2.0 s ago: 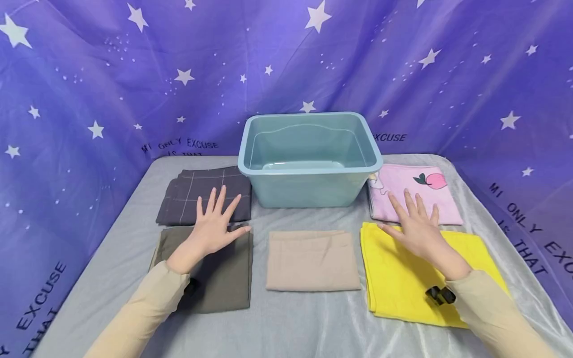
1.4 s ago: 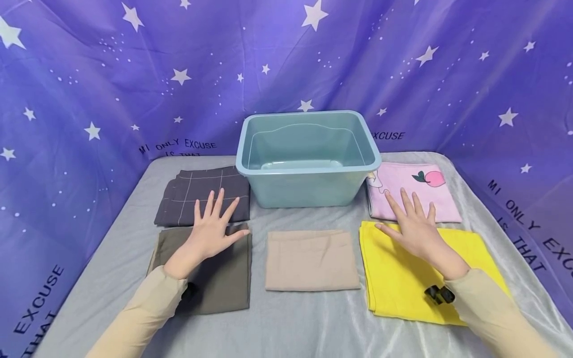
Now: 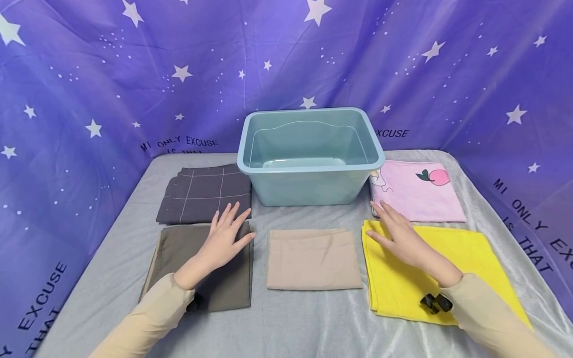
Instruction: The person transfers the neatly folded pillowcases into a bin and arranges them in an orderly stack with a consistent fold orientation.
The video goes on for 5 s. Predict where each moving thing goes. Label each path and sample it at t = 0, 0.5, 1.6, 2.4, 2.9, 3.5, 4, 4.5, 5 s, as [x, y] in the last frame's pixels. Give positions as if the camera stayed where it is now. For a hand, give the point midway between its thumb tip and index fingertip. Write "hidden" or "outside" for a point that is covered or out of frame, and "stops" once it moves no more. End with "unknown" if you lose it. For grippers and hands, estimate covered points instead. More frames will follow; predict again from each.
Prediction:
left hand: [255, 223] [259, 228] [269, 237] [272, 241] [275, 245] [279, 249] [283, 253] [282, 250] [280, 245]
right hand: [374, 217] [370, 224] [361, 236] [360, 236] [354, 241] [351, 244] [351, 248] [352, 245] [353, 240]

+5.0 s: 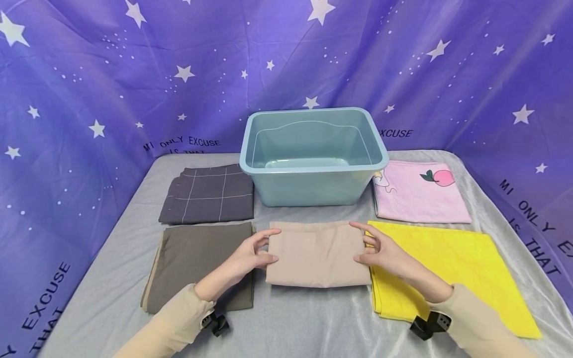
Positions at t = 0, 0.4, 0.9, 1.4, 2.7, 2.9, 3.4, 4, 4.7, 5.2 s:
folded beige pillowcase: [318, 254] [317, 247] [318, 241] [320, 233] [323, 203] [322, 197] [320, 184] [319, 171] [318, 157] [316, 149]
left hand: [283, 246] [281, 239] [279, 232] [279, 223] [277, 192] [277, 186] [276, 173] [277, 159] [280, 147] [280, 140]
right hand: [357, 241] [360, 234] [364, 228] [367, 219] [375, 186] [375, 180] [371, 166] [367, 154] [363, 138] [360, 132]

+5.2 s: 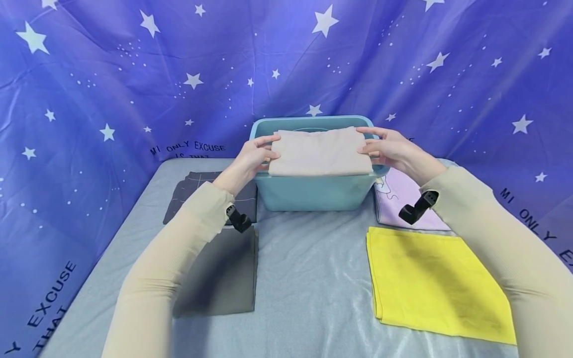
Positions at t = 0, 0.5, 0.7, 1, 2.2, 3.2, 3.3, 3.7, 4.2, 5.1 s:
folded beige pillowcase: [320, 152] [318, 148] [317, 145] [315, 144] [309, 168] stops
left hand: [284, 145] [283, 141] [282, 141] [281, 141] [278, 142] [284, 141] [285, 143] [290, 149] [294, 156] [321, 181]
right hand: [362, 138] [359, 134] [358, 133] [356, 131] [361, 131] [366, 138] [366, 139] [368, 145] [379, 154] [412, 176]

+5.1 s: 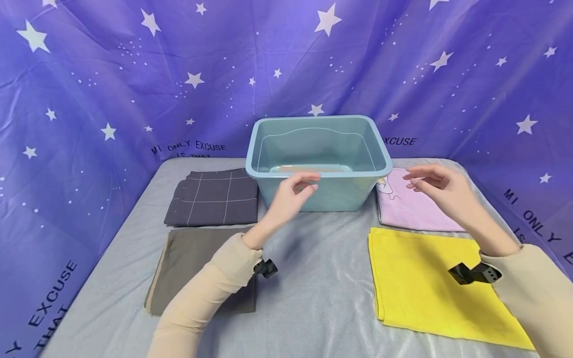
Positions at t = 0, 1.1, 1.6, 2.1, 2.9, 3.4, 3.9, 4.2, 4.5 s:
left hand: [323, 181] [350, 213] [359, 224] [367, 234] [378, 250] [380, 254] stops
right hand: [415, 177] [458, 210] [476, 222] [491, 234] [498, 251] [503, 255] [504, 258] [505, 262] [504, 265]

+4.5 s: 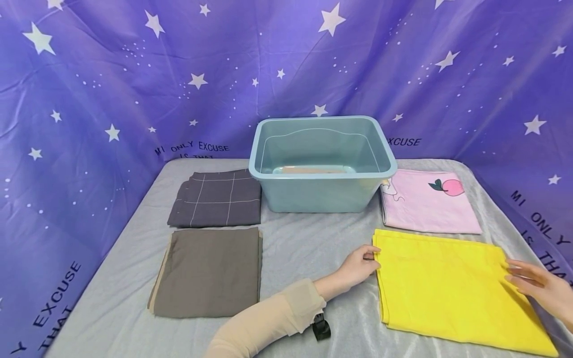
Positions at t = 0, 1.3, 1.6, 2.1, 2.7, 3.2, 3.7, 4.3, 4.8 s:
folded yellow pillowcase: [451, 286] [452, 285] [452, 286] [453, 285] [454, 284] [447, 279] [439, 275] [426, 268] [412, 264]
left hand: [386, 259] [398, 263] [395, 263] [397, 264] [398, 264] [391, 261] [382, 255] [369, 249] [354, 245]

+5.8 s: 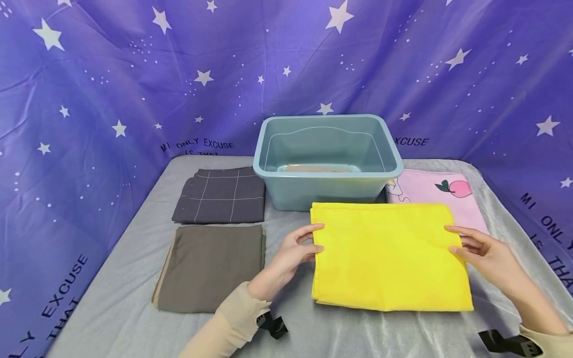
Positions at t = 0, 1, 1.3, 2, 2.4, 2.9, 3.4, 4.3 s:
folded yellow pillowcase: [388, 256] [362, 252] [357, 252] [350, 245] [348, 239] [347, 229] [346, 216] [342, 193]
left hand: [328, 238] [300, 237] [295, 237] [281, 232] [277, 226] [274, 215] [274, 201] [277, 178]
right hand: [455, 239] [431, 234] [428, 233] [425, 225] [426, 218] [427, 207] [424, 192] [414, 171]

